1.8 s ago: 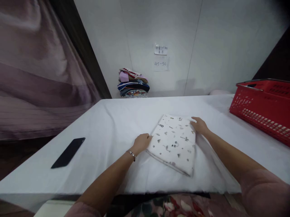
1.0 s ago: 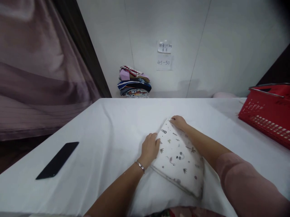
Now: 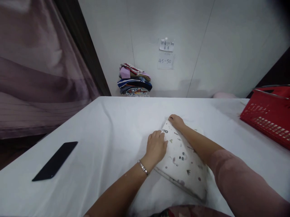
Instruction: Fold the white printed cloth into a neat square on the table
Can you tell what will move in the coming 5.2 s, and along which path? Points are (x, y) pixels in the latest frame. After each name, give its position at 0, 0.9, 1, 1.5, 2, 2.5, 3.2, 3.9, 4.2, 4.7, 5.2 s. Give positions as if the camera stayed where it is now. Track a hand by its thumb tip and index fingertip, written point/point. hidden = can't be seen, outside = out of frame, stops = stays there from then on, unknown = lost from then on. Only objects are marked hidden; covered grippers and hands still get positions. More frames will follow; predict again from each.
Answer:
white printed cloth: (181, 156) (179, 152) (180, 151) (180, 149) (180, 151) (180, 153) (179, 153) (180, 154) (180, 154) stops
right hand: (169, 119)/(169, 119) (173, 132)/(172, 123) (174, 133)/(173, 124) (188, 134)/(189, 127) (175, 121)/(173, 117) (169, 118)/(168, 118) (168, 117)/(169, 120) (167, 117)/(169, 121) (167, 118)/(169, 122) (166, 117)/(168, 119) (162, 127)/(163, 121)

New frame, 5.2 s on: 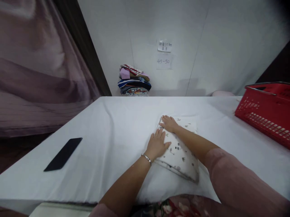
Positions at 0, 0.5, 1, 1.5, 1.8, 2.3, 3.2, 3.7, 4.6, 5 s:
white printed cloth: (177, 146) (176, 144) (183, 140) (185, 140) (187, 141) (185, 142) stops
left hand: (170, 143)/(165, 132) (170, 142)/(165, 133) (167, 143)/(167, 137) (165, 148)/(165, 144) (167, 159)/(167, 156) (163, 140)/(164, 142) (164, 126)/(163, 128) (161, 122)/(161, 123) (161, 120)/(159, 120) (161, 119)/(159, 120)
right hand: (160, 124)/(160, 118) (190, 129)/(194, 122) (194, 128)/(199, 118) (191, 157)/(186, 149) (177, 168)/(171, 155) (172, 167)/(167, 155) (200, 138)/(199, 133) (201, 138)/(199, 134) (200, 137)/(199, 133) (198, 137)/(199, 130)

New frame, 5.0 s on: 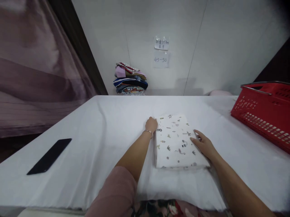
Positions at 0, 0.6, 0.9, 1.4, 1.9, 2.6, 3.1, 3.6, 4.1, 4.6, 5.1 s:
white printed cloth: (177, 142) (185, 135) (188, 135) (187, 136) (187, 136) (187, 136) (188, 137) (189, 139) (185, 144) (181, 150) (169, 151)
left hand: (156, 119)/(154, 120) (161, 124)/(160, 126) (161, 120)/(158, 121) (160, 121)/(160, 120) (161, 122)/(159, 122) (160, 119)/(160, 116) (173, 130)/(171, 124) (173, 130)/(171, 124) (169, 130)/(167, 124) (164, 145)/(160, 135) (153, 138)/(153, 126)
right hand: (192, 138)/(194, 131) (186, 138)/(184, 134) (180, 152)/(179, 147) (180, 152)/(177, 150) (181, 160)/(176, 150) (186, 167)/(175, 157) (186, 174)/(177, 166) (179, 150)/(176, 139) unknown

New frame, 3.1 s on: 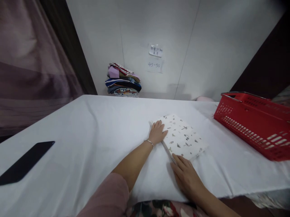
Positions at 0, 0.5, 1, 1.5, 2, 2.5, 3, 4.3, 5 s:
white printed cloth: (180, 137) (181, 139) (178, 144) (174, 149) (164, 152) (165, 154) (166, 154) (160, 147) (162, 147)
left hand: (167, 131)/(165, 126) (167, 131)/(165, 126) (163, 131)/(161, 126) (159, 145)/(155, 136) (148, 139)/(148, 128) (156, 166)/(157, 153) (136, 147)/(129, 141) (136, 132)/(127, 128) (139, 128)/(134, 127)
right hand: (180, 171)/(171, 165) (173, 149)/(170, 139) unknown

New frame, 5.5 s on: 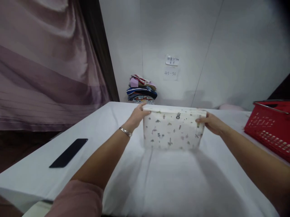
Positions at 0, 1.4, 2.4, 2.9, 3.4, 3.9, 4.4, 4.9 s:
white printed cloth: (174, 128) (168, 140) (166, 142) stops
left hand: (151, 113)/(147, 104) (162, 151)/(163, 151) (190, 153)/(189, 153) (191, 150)/(190, 153) (193, 156)/(193, 155) (193, 155)/(192, 155) (191, 153)/(192, 155) (193, 156)/(193, 155)
right hand: (196, 121)/(194, 111) (196, 156)/(192, 151) (196, 154)/(195, 156) (194, 154)/(194, 157) (196, 154)/(197, 157) (199, 154)/(197, 156) (193, 157)/(194, 156) (197, 153)/(198, 157)

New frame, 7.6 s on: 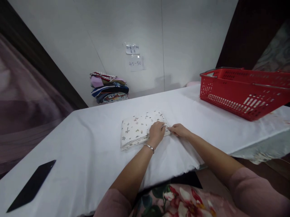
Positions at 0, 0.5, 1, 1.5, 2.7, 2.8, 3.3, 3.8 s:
left hand: (164, 128)/(165, 127) (165, 130)/(166, 130) (165, 130)/(167, 129) (166, 131)/(168, 129) (146, 137)/(147, 135) (149, 136)/(150, 134) (167, 135)/(168, 136) (153, 138)/(153, 135)
right hand: (168, 129)/(173, 133) (168, 130)/(169, 132) (170, 128)/(170, 130) (168, 126)/(169, 126) (168, 125)/(169, 123) (167, 124)/(169, 122) (166, 123)/(167, 120) (168, 126)/(168, 123)

